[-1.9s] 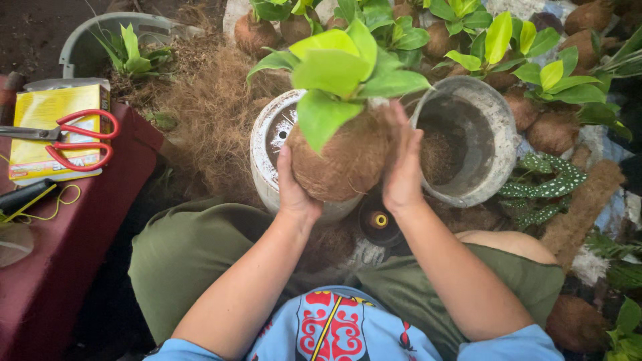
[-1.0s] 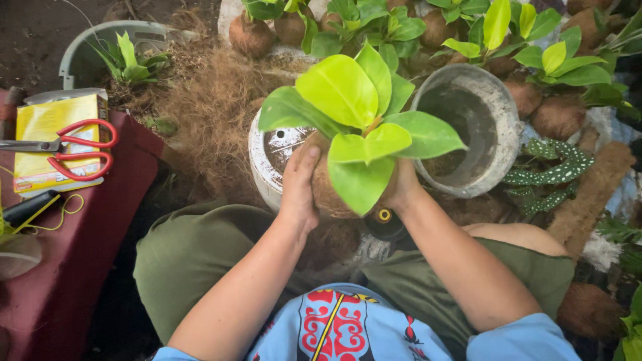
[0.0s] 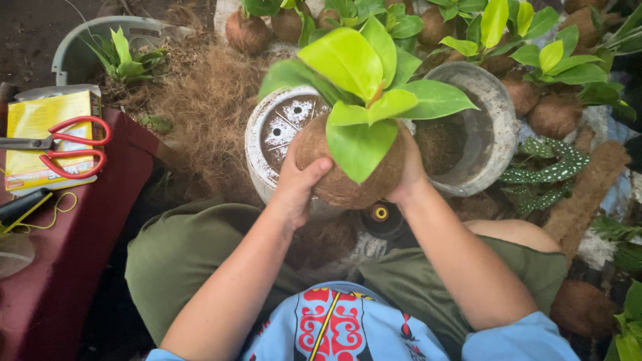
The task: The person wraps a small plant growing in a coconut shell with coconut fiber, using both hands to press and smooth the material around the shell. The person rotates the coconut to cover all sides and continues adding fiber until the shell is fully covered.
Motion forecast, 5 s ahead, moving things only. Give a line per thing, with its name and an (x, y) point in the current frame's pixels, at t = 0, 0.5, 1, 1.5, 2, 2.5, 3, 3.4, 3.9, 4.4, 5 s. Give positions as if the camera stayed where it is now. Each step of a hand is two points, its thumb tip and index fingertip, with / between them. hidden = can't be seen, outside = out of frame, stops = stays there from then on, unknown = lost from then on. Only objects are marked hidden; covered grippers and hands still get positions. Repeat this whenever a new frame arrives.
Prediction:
leafy plant in coconut fiber ball: (350, 165) (330, 145) (304, 135) (302, 131) (294, 127) (330, 159) (346, 195) (333, 161) (323, 154) (347, 184) (320, 147)
left hand: (330, 164)/(320, 125) (279, 140)/(306, 133) (251, 135)/(273, 119) (245, 130)/(277, 118) (234, 128)/(267, 114) (289, 145)/(305, 131) (303, 168)/(333, 160) (277, 151)/(310, 141) (278, 147)/(295, 133) (296, 155)/(330, 155) (268, 141)/(305, 133)
right hand: (391, 115)/(355, 114) (389, 128)/(368, 121) (352, 181)/(352, 188) (398, 156)/(411, 175) (396, 173)/(407, 184) (366, 206)/(367, 206) (391, 133)/(392, 129) (341, 171)/(342, 155) (343, 188)/(337, 186) (372, 129)/(370, 125) (333, 213)/(332, 211)

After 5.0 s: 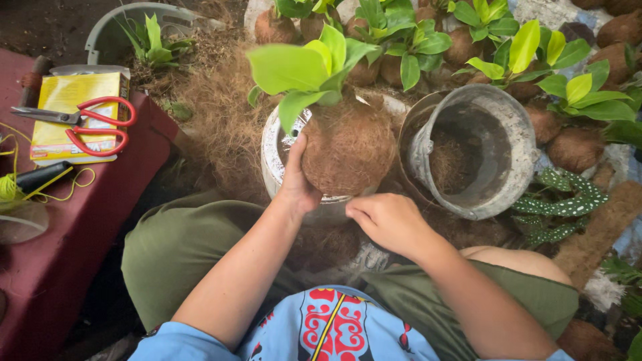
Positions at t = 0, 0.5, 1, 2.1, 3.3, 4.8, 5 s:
leafy plant in coconut fiber ball: (347, 148) (354, 150) (365, 179) (356, 179) (355, 170) (362, 195) (361, 183)
left hand: (299, 136)/(333, 133) (310, 138)/(329, 140) (329, 153)/(350, 153) (316, 149)/(345, 155) (322, 152)/(332, 133) (318, 153)/(349, 151) (302, 158)/(345, 145)
right hand: (354, 214)/(353, 212) (378, 188)/(378, 185) (409, 141)/(407, 133) (390, 165)/(394, 162) (377, 177)/(375, 173) (396, 147)/(393, 143) (383, 147)/(376, 136)

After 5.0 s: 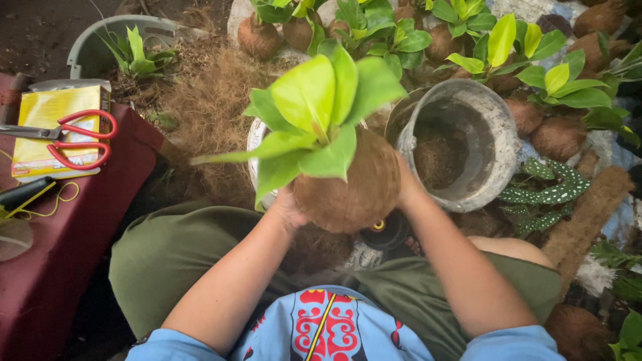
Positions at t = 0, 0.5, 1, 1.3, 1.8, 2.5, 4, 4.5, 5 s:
leafy plant in coconut fiber ball: (347, 183) (338, 162) (346, 170) (357, 179) (359, 181) (333, 162) (339, 151) (349, 176) (345, 161)
left hand: (287, 160)/(330, 145) (296, 154)/(309, 136) (299, 156)/(322, 136) (306, 161)/(323, 139) (311, 169)/(332, 145) (313, 160)/(316, 141) (299, 144)/(306, 133) (325, 162)/(324, 144) (297, 153)/(328, 146)
right hand: (368, 146)/(362, 135) (314, 224)/(311, 222) (395, 137)/(397, 134) (409, 134)/(394, 125) (384, 135)/(379, 128) (355, 182)/(355, 169) (344, 206)/(341, 212) (398, 143)/(397, 125) (340, 180)/(334, 168)

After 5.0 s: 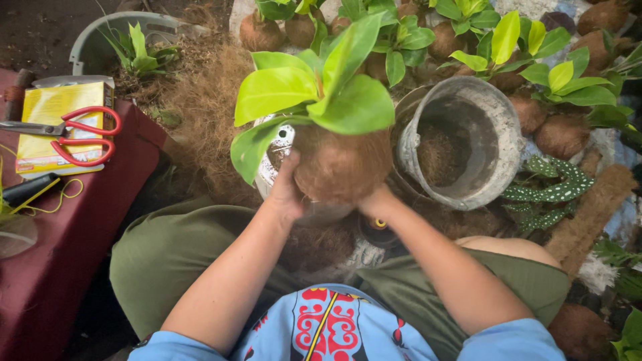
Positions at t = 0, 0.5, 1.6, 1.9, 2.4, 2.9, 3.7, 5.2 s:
leafy plant in coconut fiber ball: (343, 160) (341, 161) (326, 155) (337, 165) (345, 171) (327, 151) (359, 176) (345, 156)
left hand: (294, 153)/(327, 145) (297, 154)/(317, 145) (279, 149)/(307, 137) (293, 150)/(315, 145) (293, 156)/(325, 148) (274, 146)/(299, 135) (309, 164)/(336, 144) (295, 158)/(319, 131)
right hand: (338, 180)/(332, 168) (319, 220)/(317, 224) (326, 216)/(323, 217) (355, 171)/(356, 169) (350, 153)/(347, 138) (318, 220)/(314, 218) (389, 131)/(377, 127) (341, 171)/(340, 148)

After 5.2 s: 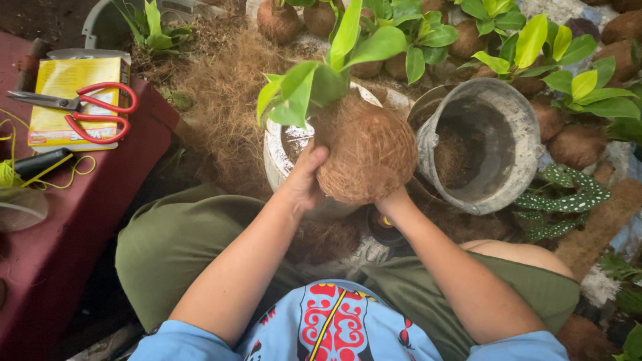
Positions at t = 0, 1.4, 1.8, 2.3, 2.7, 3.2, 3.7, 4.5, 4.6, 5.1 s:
leafy plant in coconut fiber ball: (365, 153) (352, 143) (348, 144) (327, 131) (306, 114) (308, 117) (323, 128) (332, 139) (333, 144) (342, 151)
left hand: (320, 152)/(342, 126) (303, 142)/(332, 135) (302, 144)/(331, 136) (280, 129)/(307, 124) (251, 118)/(290, 102) (249, 119)/(294, 103) (263, 128)/(309, 114) (294, 144)/(303, 126) (304, 151)/(307, 124) (304, 152)/(314, 131)
right hand: (358, 168)/(359, 145) (366, 175)/(366, 160) (421, 131)/(417, 132) (467, 215)/(468, 222) (446, 198)/(450, 203) (432, 190)/(442, 184) (335, 189)/(324, 184) (350, 183)/(350, 179) (381, 156)/(379, 152) (418, 130)/(415, 133)

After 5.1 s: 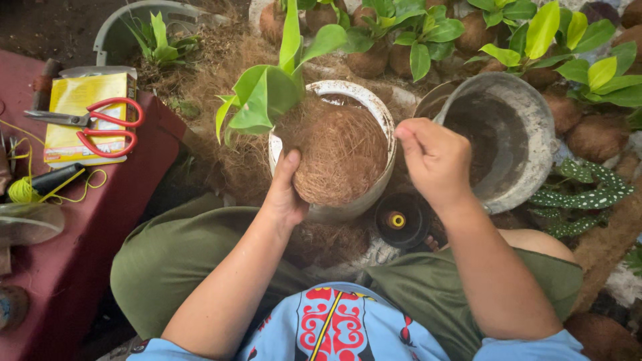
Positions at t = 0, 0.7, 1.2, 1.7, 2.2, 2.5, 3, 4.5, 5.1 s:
leafy plant in coconut fiber ball: (333, 152) (325, 147) (331, 145) (335, 152) (331, 147) (327, 146) (317, 141) (329, 147) (312, 135)
left hand: (292, 156)/(306, 134) (286, 152)/(308, 142) (301, 151)/(298, 132) (300, 155)/(301, 137) (295, 153)/(302, 135) (289, 148)/(312, 137) (257, 141)/(306, 129) (289, 146)/(317, 138) (258, 138)/(300, 124)
right hand: (403, 128)/(401, 131) (347, 177)/(341, 163) (321, 214)/(323, 213) (402, 130)/(400, 130) (322, 212)/(321, 211) (316, 214)/(318, 214) (326, 220)/(331, 222) (317, 224)/(324, 226) (350, 246)/(352, 240)

